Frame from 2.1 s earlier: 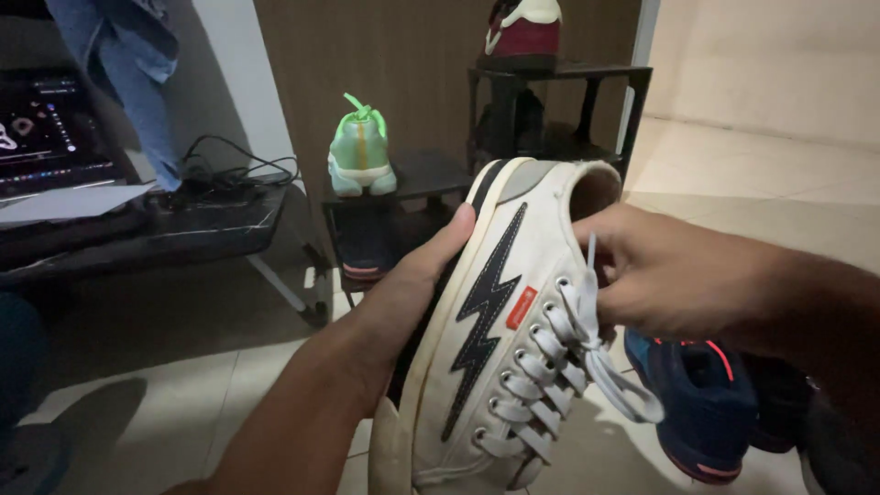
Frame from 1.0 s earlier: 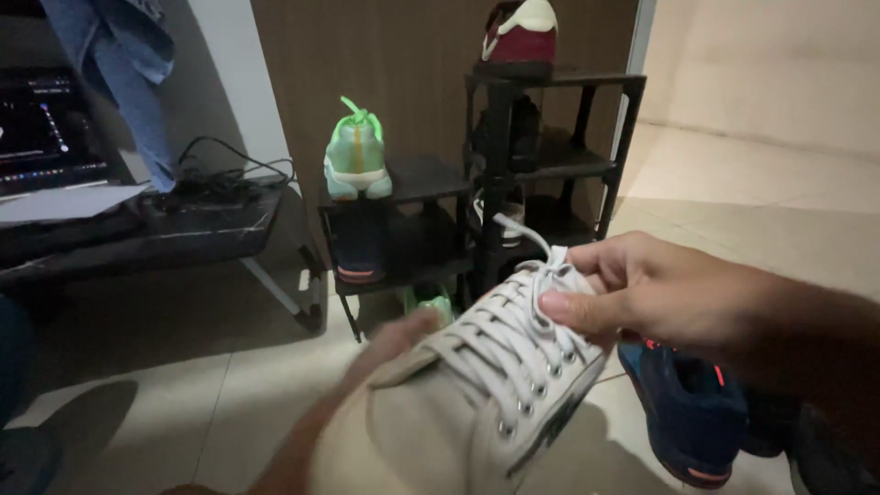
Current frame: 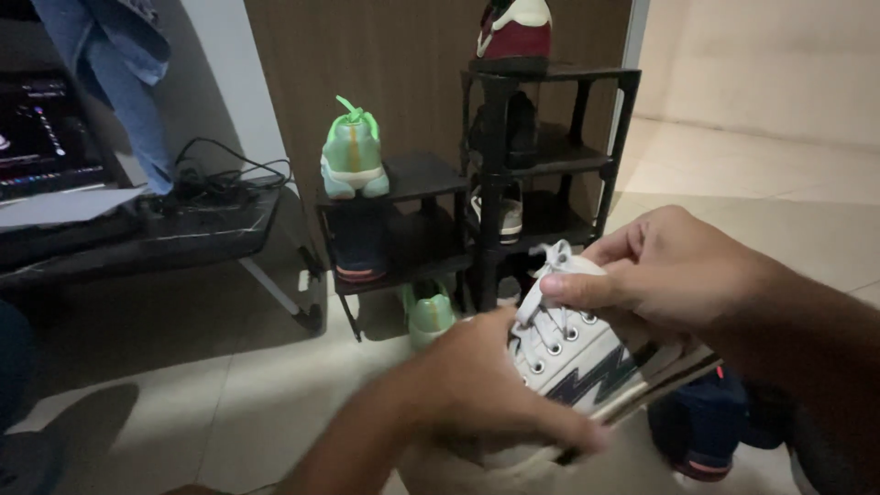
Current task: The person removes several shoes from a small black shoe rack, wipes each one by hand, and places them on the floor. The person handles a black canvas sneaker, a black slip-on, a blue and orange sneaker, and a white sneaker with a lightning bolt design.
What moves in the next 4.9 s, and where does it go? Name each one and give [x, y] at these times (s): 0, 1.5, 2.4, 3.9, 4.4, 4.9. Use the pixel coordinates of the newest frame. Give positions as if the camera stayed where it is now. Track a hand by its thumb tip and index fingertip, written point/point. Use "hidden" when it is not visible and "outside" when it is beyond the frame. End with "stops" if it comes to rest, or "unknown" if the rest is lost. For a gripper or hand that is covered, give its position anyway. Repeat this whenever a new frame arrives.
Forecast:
white sneaker with black lightning bolt: [571, 364] [492, 308] [488, 278] [487, 417] [537, 363] [506, 364]
left hand: [583, 441]/[532, 350] [543, 298]/[504, 312] [501, 217]/[513, 238] [416, 254]/[491, 260] [379, 331]/[482, 315] [424, 259]/[519, 300]
right hand: [547, 283]/[572, 298] [546, 337]/[547, 306] [496, 300]/[517, 218] [597, 372]/[548, 355] [610, 320]/[606, 341] [601, 226]/[593, 208]

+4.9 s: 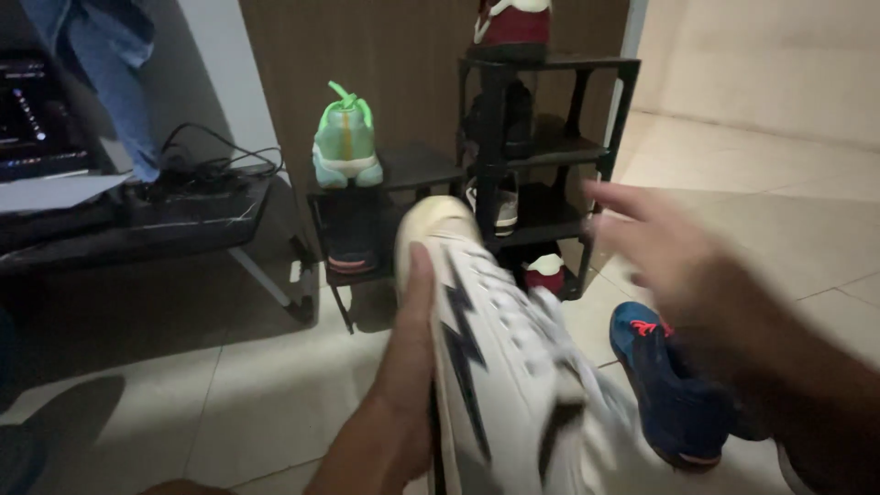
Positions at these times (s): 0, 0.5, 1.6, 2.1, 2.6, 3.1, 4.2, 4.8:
white sneaker with black lightning bolt: [498, 357] [566, 382] [426, 272] [460, 319] [539, 374] [485, 352] [502, 317] [456, 322]
left hand: [414, 250]/[512, 293] [518, 262]/[568, 304] [369, 268]/[433, 248] [335, 255]/[412, 228] [471, 266]/[547, 309] [363, 256]/[461, 258] [424, 225]/[514, 240] [375, 239]/[447, 225]
right hand: [596, 216]/[588, 199] [594, 176]/[576, 175] [607, 306]/[586, 276] [570, 261]/[478, 276] [564, 209]/[523, 245] [659, 255]/[633, 281] [548, 237]/[527, 237] [537, 252]/[506, 292]

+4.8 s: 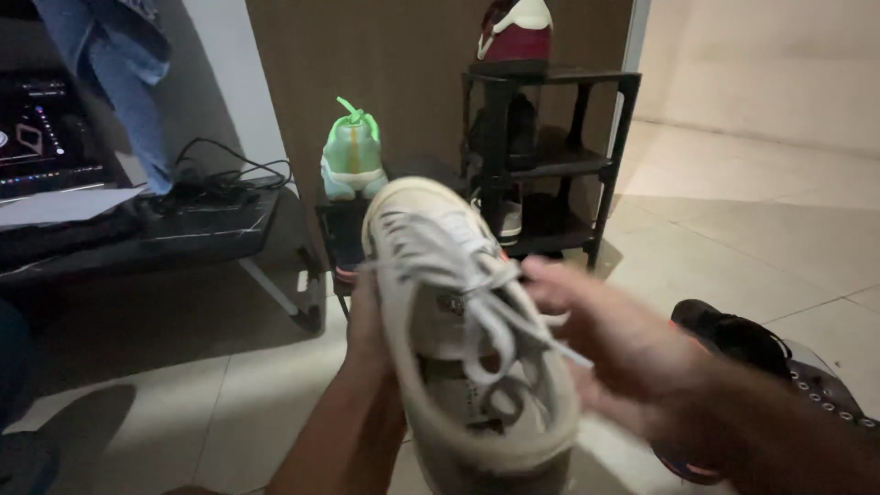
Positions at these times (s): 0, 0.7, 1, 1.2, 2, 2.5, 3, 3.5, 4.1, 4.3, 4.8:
white sneaker with black lightning bolt: [465, 330] [459, 343] [474, 349] [474, 347] [532, 327] [550, 350] [541, 348] [514, 367] [520, 376] [474, 306] [482, 351]
left hand: [386, 249]/[455, 236] [397, 229]/[482, 248] [418, 224]/[500, 207] [415, 225]/[501, 227] [452, 199]/[457, 265] [527, 230]/[494, 207] [391, 243]/[487, 259] [437, 242]/[498, 288] [454, 242]/[526, 251] [349, 246]/[447, 241] [365, 284]/[442, 253]
right hand: [544, 261]/[513, 300] [453, 312]/[463, 243] [436, 298]/[420, 251] [445, 345]/[438, 261] [557, 259]/[494, 286] [575, 282]/[520, 291] [576, 312]/[528, 323] [501, 286]/[511, 235] [494, 290]/[497, 220] [471, 404]/[462, 289] [521, 405]/[519, 295]

